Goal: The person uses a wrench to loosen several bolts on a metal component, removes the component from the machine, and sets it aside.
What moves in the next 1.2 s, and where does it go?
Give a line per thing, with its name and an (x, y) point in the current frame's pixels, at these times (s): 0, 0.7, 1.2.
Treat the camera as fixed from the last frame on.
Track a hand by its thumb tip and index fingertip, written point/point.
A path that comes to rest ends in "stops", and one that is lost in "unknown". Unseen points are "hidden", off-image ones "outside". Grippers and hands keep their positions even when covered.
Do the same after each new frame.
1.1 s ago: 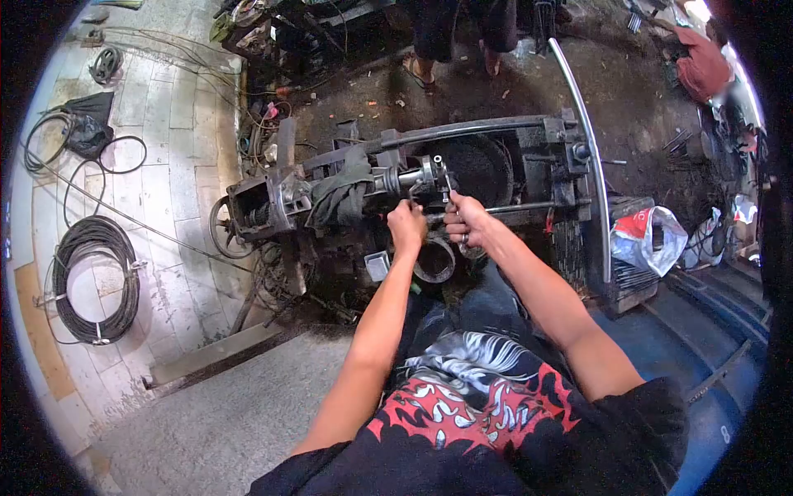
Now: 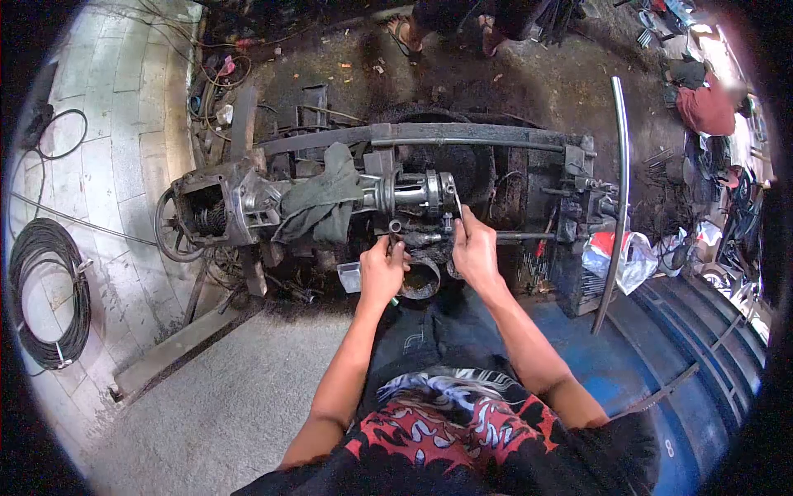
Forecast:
flat silver wrench: (458, 206) (495, 212) (507, 319)
metal socket wrench: (394, 236) (415, 274) (485, 313)
left hand: (401, 244)/(401, 248) (415, 284)/(407, 280) (490, 324)/(493, 320)
right hand: (461, 220)/(462, 206) (490, 233)/(485, 221) (499, 342)/(505, 328)

